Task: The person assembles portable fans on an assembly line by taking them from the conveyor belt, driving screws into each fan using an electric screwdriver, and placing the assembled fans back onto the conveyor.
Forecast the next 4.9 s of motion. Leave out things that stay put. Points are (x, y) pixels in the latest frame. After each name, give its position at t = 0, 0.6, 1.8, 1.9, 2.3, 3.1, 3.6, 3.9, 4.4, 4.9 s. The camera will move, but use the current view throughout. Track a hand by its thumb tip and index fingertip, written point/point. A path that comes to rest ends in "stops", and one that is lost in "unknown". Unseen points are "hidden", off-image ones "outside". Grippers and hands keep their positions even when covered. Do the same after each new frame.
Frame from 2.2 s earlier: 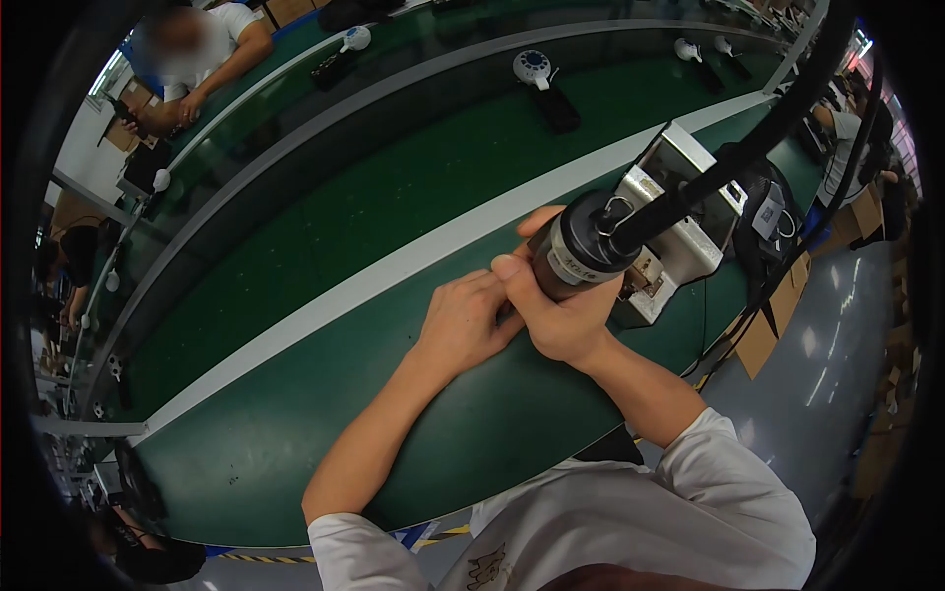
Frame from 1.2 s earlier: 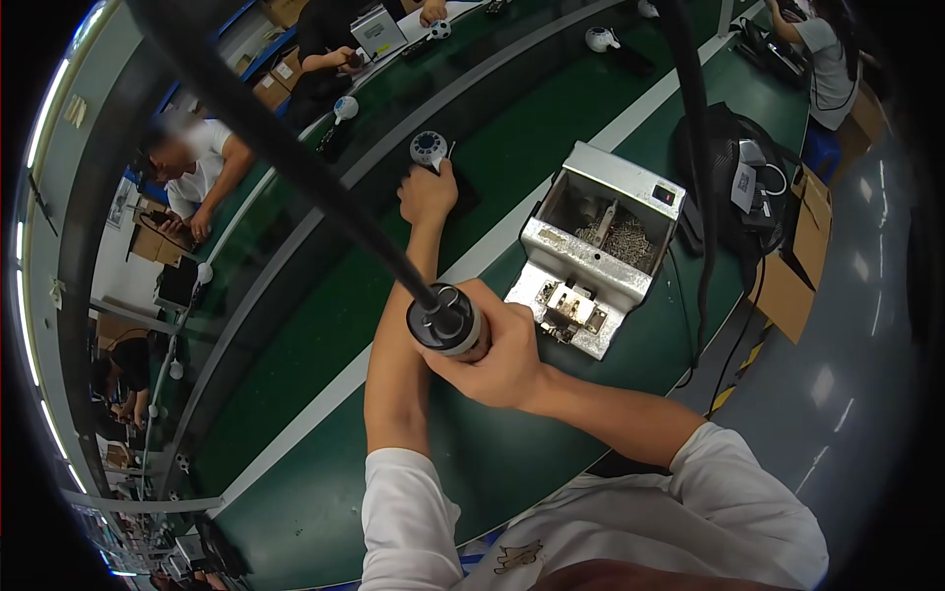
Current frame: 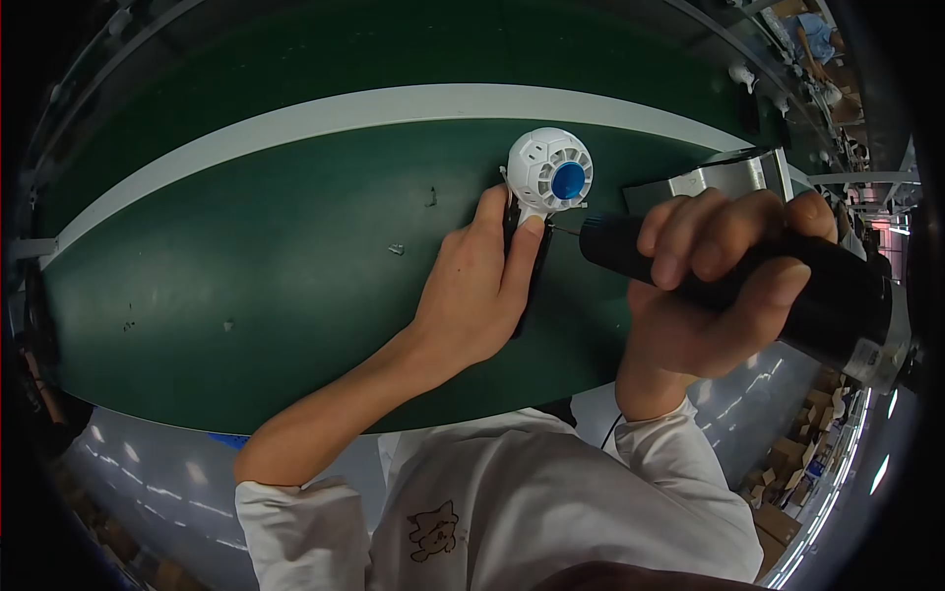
black electric screwdriver: (753, 281) (746, 320) (819, 329) (813, 340) (764, 387) (697, 371) (737, 271) (710, 215) (795, 358) (849, 292)
white fan with black handle: (534, 216) (524, 234) (565, 247) (560, 246) (543, 250) (528, 262) (434, 57) outside stops
white fan with black handle: (747, 95) (747, 95) (747, 95) (747, 95) (747, 95) (747, 95) (747, 95) (747, 95) (526, 25) (501, 93)
left hand: (534, 221)/(518, 220) (520, 239)/(514, 223) (552, 250)/(536, 220) (553, 252)/(536, 233) (542, 255)/(523, 243) (528, 279)/(515, 263) (398, 82)/(404, 65) outside (594, 8)/(547, 7) (625, 97)/(608, 114)
right hand: (807, 292)/(802, 162) (591, 259)/(655, 212) (857, 313)/(857, 267) (863, 337)/(866, 278) (808, 452)/(857, 320) (626, 364)/(693, 253) (649, 230)/(697, 200) (646, 205)/(676, 179) (741, 325)/(786, 292) (849, 249)/(857, 229)

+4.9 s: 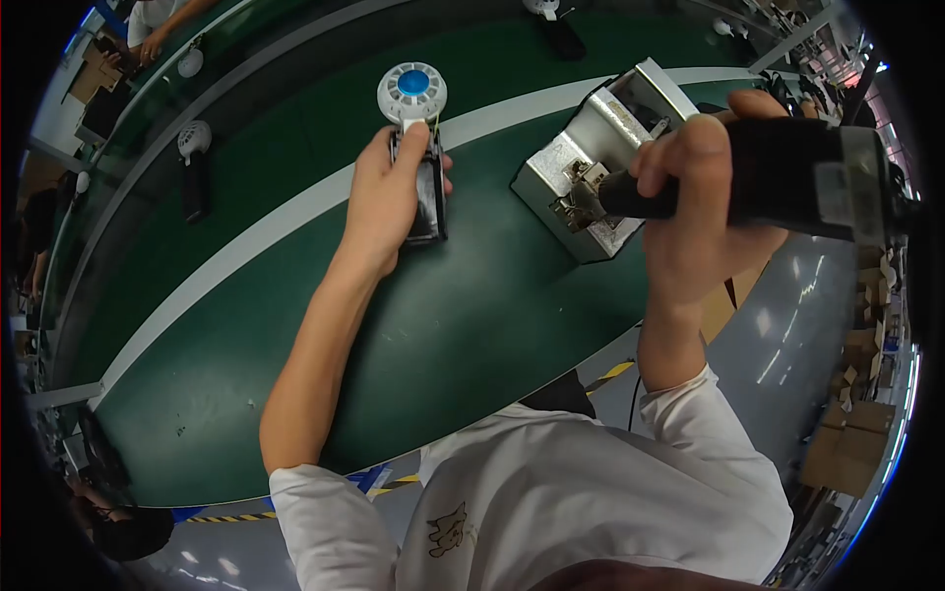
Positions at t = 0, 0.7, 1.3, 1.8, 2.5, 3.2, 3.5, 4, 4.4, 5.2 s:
black electric screwdriver: (753, 177) (651, 126) (611, 145) (611, 160) (698, 168) (661, 111) (640, 128) (551, 107) (533, 109) (506, 121)
white fan with black handle: (418, 136) (485, 167) (479, 191) (484, 191) (464, 170) (485, 171) (479, 174) (456, 168) (446, 167) (208, 123)
left hand: (422, 122)/(434, 138) (489, 177)/(489, 190) (489, 198)/(486, 220) (493, 202)/(488, 215) (475, 176)/(490, 197) (505, 193)/(498, 194) (505, 199)/(492, 198) (493, 193)/(481, 191) (488, 193)/(478, 190) (327, 92)/(314, 91)
right hand: (704, 121)/(729, 82) (632, 92)/(642, 62) (563, 107)/(586, 85) (544, 136)/(572, 128) (731, 139)/(723, 76) (640, 61)/(645, 67) (652, 78)/(642, 51) (523, 73)/(539, 56) (495, 85)/(518, 61) (425, 121)/(457, 66)

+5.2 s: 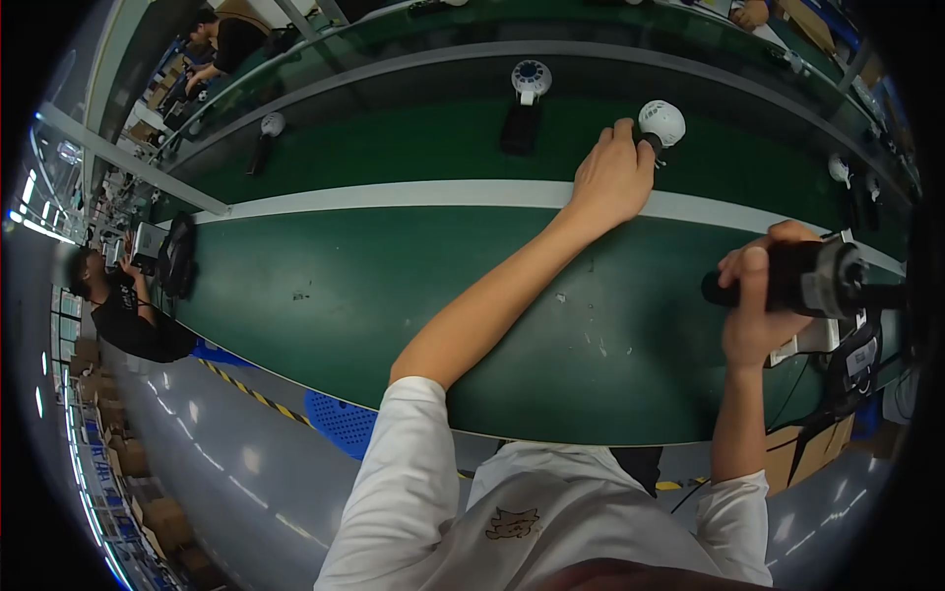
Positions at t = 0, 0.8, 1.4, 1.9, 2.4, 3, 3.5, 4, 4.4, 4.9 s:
black electric screwdriver: (787, 279) (783, 261) (770, 252) (775, 255) (770, 261) (764, 256) (772, 255) (774, 251) (890, 373) (898, 326)
white fan with black handle: (650, 148) (600, 107) (385, 109) stops
white fan with black handle: (846, 185) (846, 185) (846, 185) (846, 185) (846, 185) (846, 185) (796, 155) (778, 135) (744, 260) (731, 272)
left hand: (647, 142)/(626, 128) (659, 154)/(658, 115) (687, 175)/(693, 164) (684, 180)/(684, 176) (680, 179)/(680, 176) (689, 184)/(687, 179) (772, 143)/(742, 142) (741, 114)/(738, 137) (735, 255)/(729, 265) (732, 272)/(728, 283)
right hand: (750, 248)/(777, 224) (730, 243)/(753, 226) (739, 247)/(757, 231) (743, 250)/(767, 227) (734, 253)/(755, 229) (730, 255)/(757, 228) (751, 256)/(780, 235) (749, 254)/(776, 231) (884, 335)/(910, 303) (890, 261)/(897, 265)

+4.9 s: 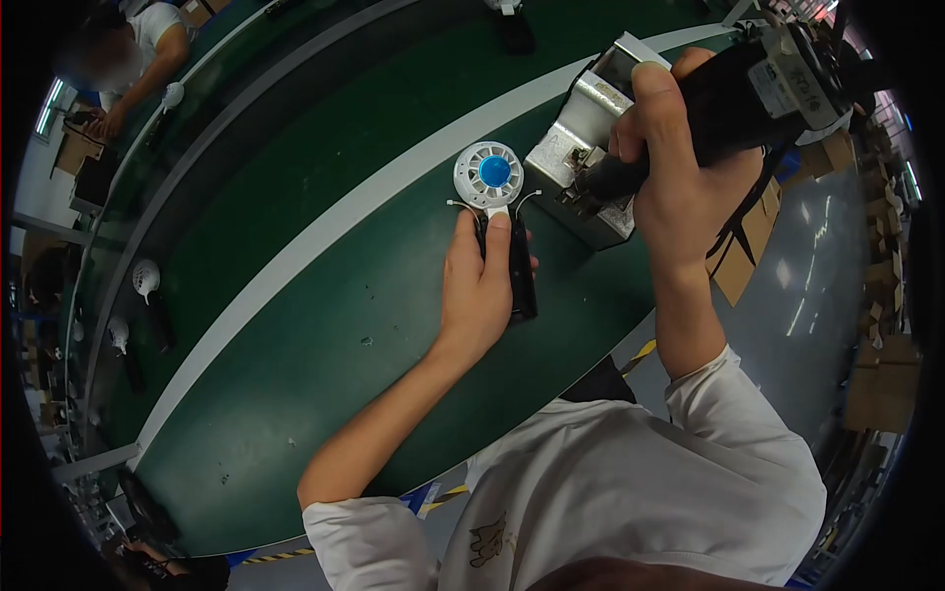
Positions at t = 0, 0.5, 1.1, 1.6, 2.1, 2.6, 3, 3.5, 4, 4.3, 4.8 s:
black electric screwdriver: (709, 118) (707, 172) (788, 144) (716, 149) (706, 190) (672, 176) (625, 195) (613, 200) (605, 145) (632, 152) (649, 99)
white fan with black handle: (498, 216) (487, 222) (482, 232) (487, 232) (479, 232) (477, 233) (476, 234) (471, 242) (492, 216) (499, 206) (499, 205)
right hand: (648, 71)/(662, 67) (645, 130)/(655, 77) (797, 90)/(802, 53) (678, 96)/(682, 77) (709, 138)/(709, 93) (658, 124)/(654, 98) (615, 161)/(600, 93) (596, 159)/(598, 97) (537, 134)/(559, 114) (589, 143)/(599, 113) (609, 60)/(617, 61)

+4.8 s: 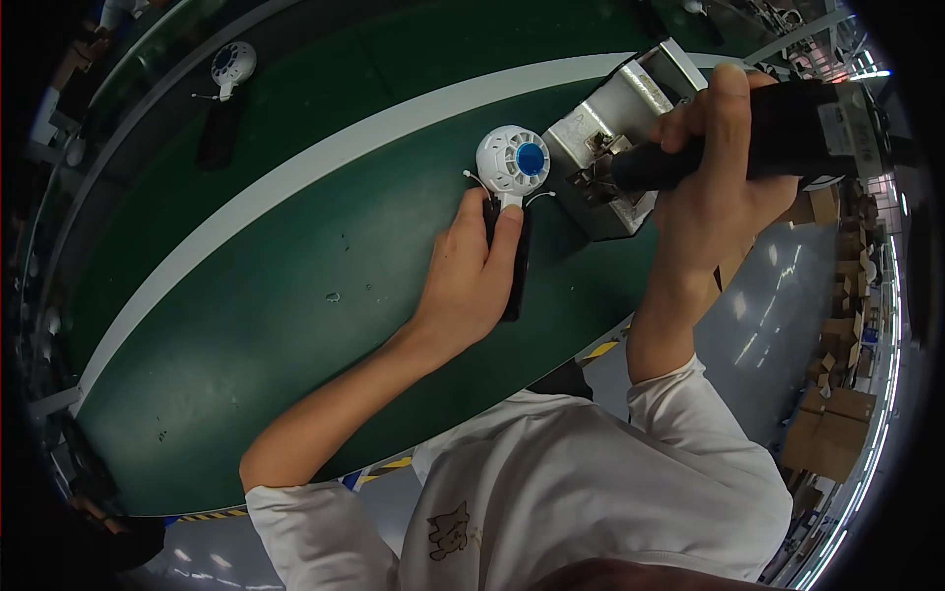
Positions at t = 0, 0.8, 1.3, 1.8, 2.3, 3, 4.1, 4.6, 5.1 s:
black electric screwdriver: (746, 140) (670, 178) (629, 163) (641, 160) (564, 111) (586, 138) (740, 84) (733, 91) (680, 69)
white fan with black handle: (511, 202) (496, 205) (487, 206) (354, 44) (318, 28) (211, 62) stops
white fan with black handle: outside outside outside outside outside outside (583, 105) (562, 104) (556, 109)
left hand: (512, 208)/(505, 217) (516, 210)/(499, 210) (515, 216)/(499, 220) (321, 72)/(339, 70) (311, 59)/(267, 44) outside/(499, 2) (571, 115)/(561, 130) (553, 117)/(551, 136) (548, 124)/(542, 139)
right hand: (719, 72)/(721, 74) (653, 137)/(649, 82) (559, 120)/(588, 106) (533, 169)/(561, 119) (510, 143)/(538, 108) (519, 161)/(542, 115) (718, 50)/(725, 51) (740, 70)/(728, 44) (642, 39)/(653, 33)

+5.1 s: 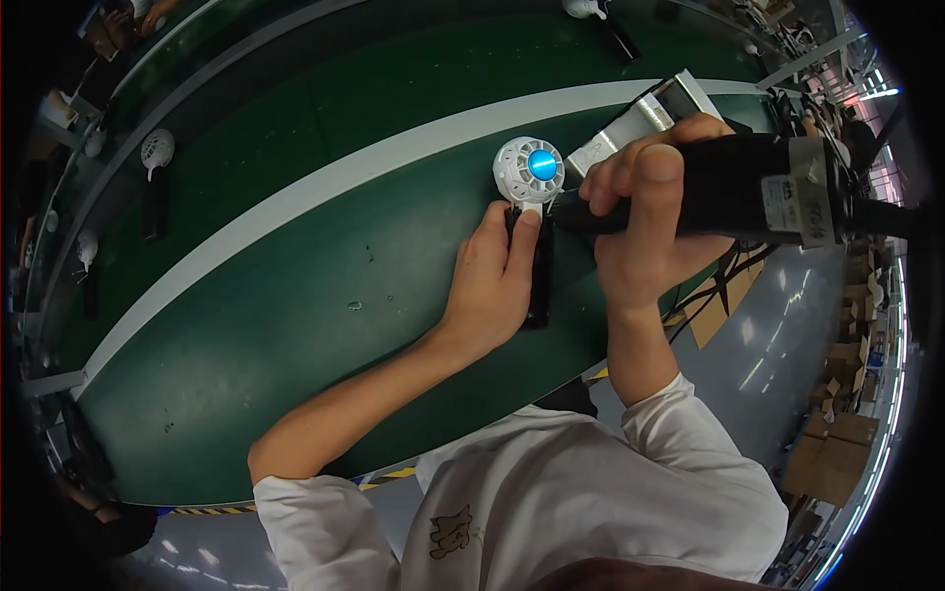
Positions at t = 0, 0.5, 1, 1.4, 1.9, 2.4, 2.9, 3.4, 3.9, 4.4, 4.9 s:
black electric screwdriver: (701, 192) (779, 235) (752, 167) (748, 189) (691, 176) (795, 230) (793, 236) (795, 173) (757, 156) (729, 141) (724, 143)
white fan with black handle: (532, 210) (551, 202) (551, 201) (551, 197) (545, 190) (449, 89) (288, 77) stops
white fan with black handle: (602, 18) (602, 18) (602, 18) (602, 18) (602, 18) (602, 18) (602, 18) (604, 54) (619, 132) (616, 137) (642, 135)
left hand: (531, 212)/(528, 222) (547, 208)/(541, 219) (550, 207)/(542, 212) (556, 208)/(540, 208) (553, 210)/(538, 208) (427, 95)/(429, 98) (460, 28)/(420, 37) (534, 48)/(525, 65) (559, 153)/(555, 167) (576, 164)/(567, 175) (601, 163)/(586, 171)
right hand: (651, 143)/(675, 121) (799, 222)/(801, 144) (728, 111)/(728, 115) (755, 153)/(741, 96) (625, 132)/(655, 121) (841, 260)/(837, 176) (789, 224)/(783, 185) (769, 138)/(779, 114) (730, 114)/(731, 108) (713, 112)/(714, 94) (685, 124)/(694, 111)

